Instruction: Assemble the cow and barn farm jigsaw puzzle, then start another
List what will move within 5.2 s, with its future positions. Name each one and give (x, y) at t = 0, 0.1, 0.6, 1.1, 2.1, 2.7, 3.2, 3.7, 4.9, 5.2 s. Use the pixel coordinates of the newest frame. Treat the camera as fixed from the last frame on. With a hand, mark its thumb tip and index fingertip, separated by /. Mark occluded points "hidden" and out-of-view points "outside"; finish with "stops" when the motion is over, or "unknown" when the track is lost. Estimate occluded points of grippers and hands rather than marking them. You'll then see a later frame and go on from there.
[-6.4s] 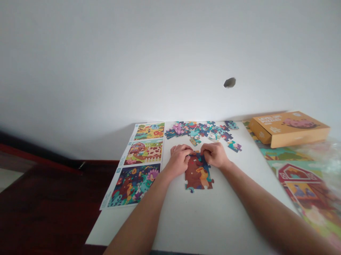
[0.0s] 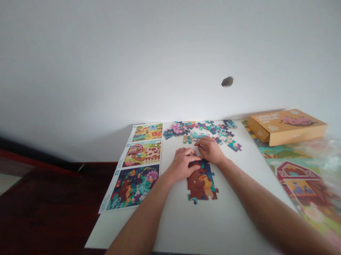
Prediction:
left hand: (199, 167)/(203, 160) (199, 167)/(203, 161) (200, 167)/(203, 162) (200, 166)/(204, 162) (192, 156)/(193, 150) (190, 155)/(191, 149) (187, 153)/(189, 148) (195, 156)/(200, 153) (213, 185)/(216, 178) (213, 181)/(216, 178)
right hand: (201, 146)/(195, 147) (201, 146)/(195, 147) (201, 146)/(195, 146) (199, 146)/(194, 145) (199, 145)/(196, 139) (199, 144)/(198, 141) (203, 141)/(205, 142) (201, 142)/(197, 140) stops

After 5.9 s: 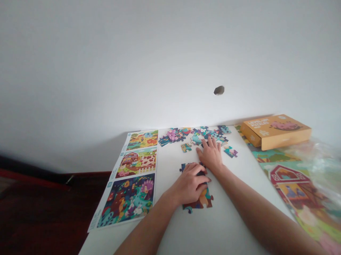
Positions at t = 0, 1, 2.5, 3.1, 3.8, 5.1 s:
pink flower puzzle piece: (172, 135) (172, 135) (183, 133) hidden hidden (188, 137)
left hand: (207, 185)/(211, 184) (193, 165)/(192, 155) (188, 165)/(193, 160) (190, 164)/(192, 159) (204, 182)/(198, 159) (199, 178)/(201, 165)
right hand: (199, 148)/(203, 139) (196, 144)/(194, 139) (190, 137)/(186, 133) (180, 144)/(179, 145) (182, 144)/(179, 135) (213, 209)/(207, 190)

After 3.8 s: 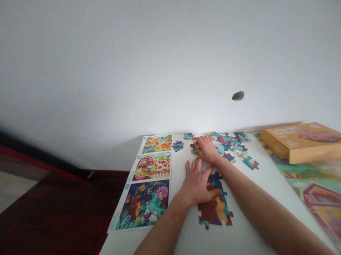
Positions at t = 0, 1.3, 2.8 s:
brown and teal puzzle piece: (196, 147) hidden (226, 243)
left hand: (222, 194)/(214, 168) (216, 189)/(218, 174) (217, 187)/(218, 175)
right hand: (196, 150)/(193, 140) (235, 228)/(228, 205) outside/(224, 238)

